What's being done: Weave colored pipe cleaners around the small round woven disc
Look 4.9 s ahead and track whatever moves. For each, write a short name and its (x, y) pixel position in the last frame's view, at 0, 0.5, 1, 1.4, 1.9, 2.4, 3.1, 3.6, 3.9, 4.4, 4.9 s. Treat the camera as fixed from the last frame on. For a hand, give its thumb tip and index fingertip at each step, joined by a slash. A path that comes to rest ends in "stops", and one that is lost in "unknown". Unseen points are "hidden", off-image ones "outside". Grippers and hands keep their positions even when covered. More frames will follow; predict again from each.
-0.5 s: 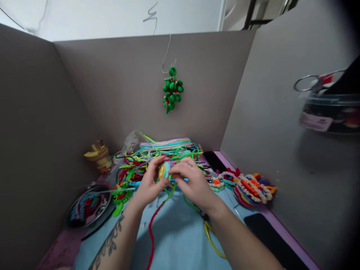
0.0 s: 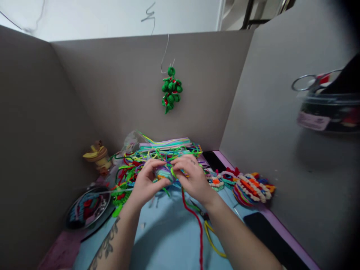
red pipe cleaner: (199, 221) (203, 216) (203, 222) (201, 232) (203, 249) (195, 185) (206, 229) (211, 228) (197, 234) (196, 238) (212, 238)
left hand: (170, 180)/(165, 165) (167, 177)/(165, 168) (169, 176)/(167, 170) (169, 176)/(167, 167) (164, 169)/(164, 161) (162, 169)/(162, 161) (162, 182)/(165, 174) (164, 179)/(162, 172) (166, 182)/(163, 175) stops
right hand: (177, 170)/(172, 172) (173, 169)/(172, 172) (172, 170)/(173, 162) (171, 170)/(173, 164) (157, 209)/(144, 200) (154, 220)/(138, 221) (175, 174)/(169, 173) (172, 177)/(168, 176) (173, 175)/(172, 170) (170, 176)/(178, 161) (170, 176)/(176, 159)

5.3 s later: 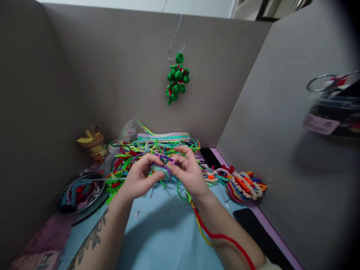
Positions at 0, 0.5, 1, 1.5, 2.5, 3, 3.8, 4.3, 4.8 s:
small round woven disc: (161, 168) (153, 163) (165, 169) (161, 159) (162, 161) (165, 161) (164, 159) (159, 161) (164, 157)
red pipe cleaner: (222, 237) (221, 210) (206, 112) (106, 154) (100, 191) (100, 189) (112, 154) (121, 157) (113, 172)
left hand: (165, 174)/(162, 166) (155, 160)/(150, 154) (169, 174)/(172, 172) (155, 156)/(152, 150) (169, 166)/(165, 161) (166, 163)/(162, 159) (161, 158)/(158, 152) (162, 164)/(163, 159) (162, 157)/(157, 143)
right hand: (169, 165)/(174, 152) (178, 169)/(167, 162) (177, 164)/(171, 165) (175, 161)/(174, 150) (172, 163)/(170, 162) (174, 161)/(170, 156) (173, 159)/(174, 159) (174, 160)/(173, 154) (174, 156)/(175, 151)

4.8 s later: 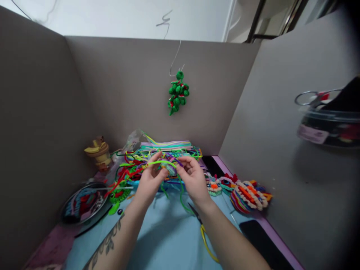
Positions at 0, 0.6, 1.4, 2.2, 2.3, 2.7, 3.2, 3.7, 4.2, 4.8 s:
small round woven disc: (168, 166) (169, 197) (160, 206) (152, 221) (152, 224) (156, 206) (167, 203) (187, 188) (182, 176) (161, 171)
red pipe cleaner: (119, 181) (183, 150) (194, 166) (198, 173) (198, 173) (200, 171) (189, 152) (220, 156) (223, 161) (231, 151)
left hand: (165, 166)/(160, 153) (175, 176)/(172, 190) (170, 186)/(160, 199) (171, 191)/(159, 203) (171, 190)/(159, 203) (168, 187)/(157, 200) (173, 178)/(168, 193) (181, 199)/(179, 167) (174, 176)/(170, 183) (154, 170)/(162, 162)
right hand: (177, 165)/(178, 160) (171, 171)/(170, 176) (213, 147)/(212, 152) (225, 150)/(230, 156) (225, 151)/(230, 156) (232, 150)/(239, 156) (187, 169)/(181, 168) (199, 158)/(194, 159) (206, 159)/(200, 157) (231, 145)/(227, 150)

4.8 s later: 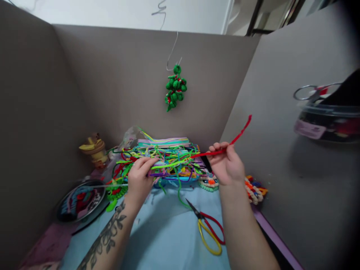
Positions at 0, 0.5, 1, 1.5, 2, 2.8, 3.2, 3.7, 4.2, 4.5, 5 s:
small round woven disc: (157, 168) (154, 166) (158, 171) (161, 172) (161, 170) (156, 169) (156, 169) (161, 170) (160, 172) (162, 176) (162, 171)
red pipe cleaner: (228, 147) (199, 185) (201, 210) (191, 203) (189, 182) (187, 157) (188, 158) (178, 160) (160, 166) (162, 168) (200, 162)
left hand: (150, 167)/(158, 159) (146, 164)/(154, 158) (147, 168)/(157, 159) (150, 170)/(162, 160) (155, 169)/(162, 162) (144, 166)/(153, 156) (145, 166)/(153, 156) (150, 167)/(158, 159) (155, 168)/(161, 160) (160, 169)/(164, 161) (158, 171)/(165, 164)
right hand: (228, 141)/(224, 146) (202, 159)/(194, 148) (177, 172)/(174, 174) (169, 173)/(167, 172) (172, 178)/(164, 169) (172, 171)/(169, 169) (170, 172)/(165, 171) (172, 169)/(168, 170) (165, 172)/(160, 169) (161, 173)/(161, 172) (211, 159)/(207, 162)

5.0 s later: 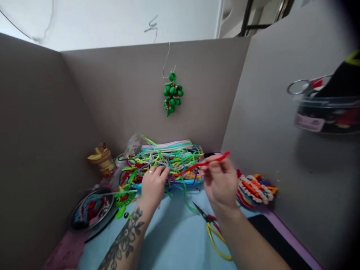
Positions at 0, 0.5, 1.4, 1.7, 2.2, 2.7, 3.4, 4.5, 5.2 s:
small round woven disc: (167, 175) (162, 172) (164, 176) (171, 167) (170, 182) (169, 181) (168, 181) (167, 176) (166, 173)
red pipe cleaner: (201, 164) (166, 225) (204, 216) (218, 201) (226, 192) (234, 222) (231, 226) (218, 203) (216, 206)
left hand: (163, 175)/(169, 168) (151, 172)/(158, 163) (157, 177)/(163, 172) (166, 180)/(168, 164) (170, 192)/(176, 174) (167, 183)/(173, 171) (172, 183)/(176, 174) (164, 178)/(167, 170) (166, 180)/(170, 175)
right hand: (211, 161)/(208, 164) (177, 170)/(175, 167) (169, 177)/(170, 178) (177, 168)/(178, 171) (178, 177)/(179, 181) (174, 181)/(174, 181) (174, 177)/(174, 180) (177, 173)/(176, 173) (172, 173)/(174, 171)

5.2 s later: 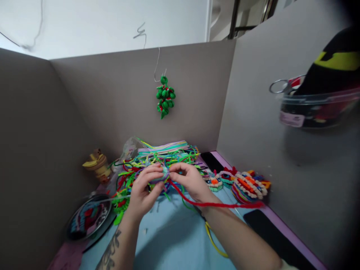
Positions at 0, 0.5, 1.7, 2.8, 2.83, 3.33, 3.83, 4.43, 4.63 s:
red pipe cleaner: (211, 205) (208, 204) (234, 162) (180, 147) (180, 148) (171, 146) (91, 169) (124, 201) (128, 216)
left hand: (161, 183)/(165, 177) (162, 185)/(169, 174) (164, 185)/(168, 175) (171, 192)/(165, 163) (171, 192)/(164, 162) (170, 186)/(167, 165) (165, 175)/(158, 160) (166, 174)/(161, 172) (169, 176)/(163, 175)
right hand: (167, 175)/(169, 173) (168, 174)/(170, 178) (200, 162)/(193, 158) (171, 169)/(174, 169) (170, 169)/(174, 170) (168, 175)/(171, 174) (169, 174)/(164, 173) (172, 170)/(168, 164) (172, 171)/(167, 165)

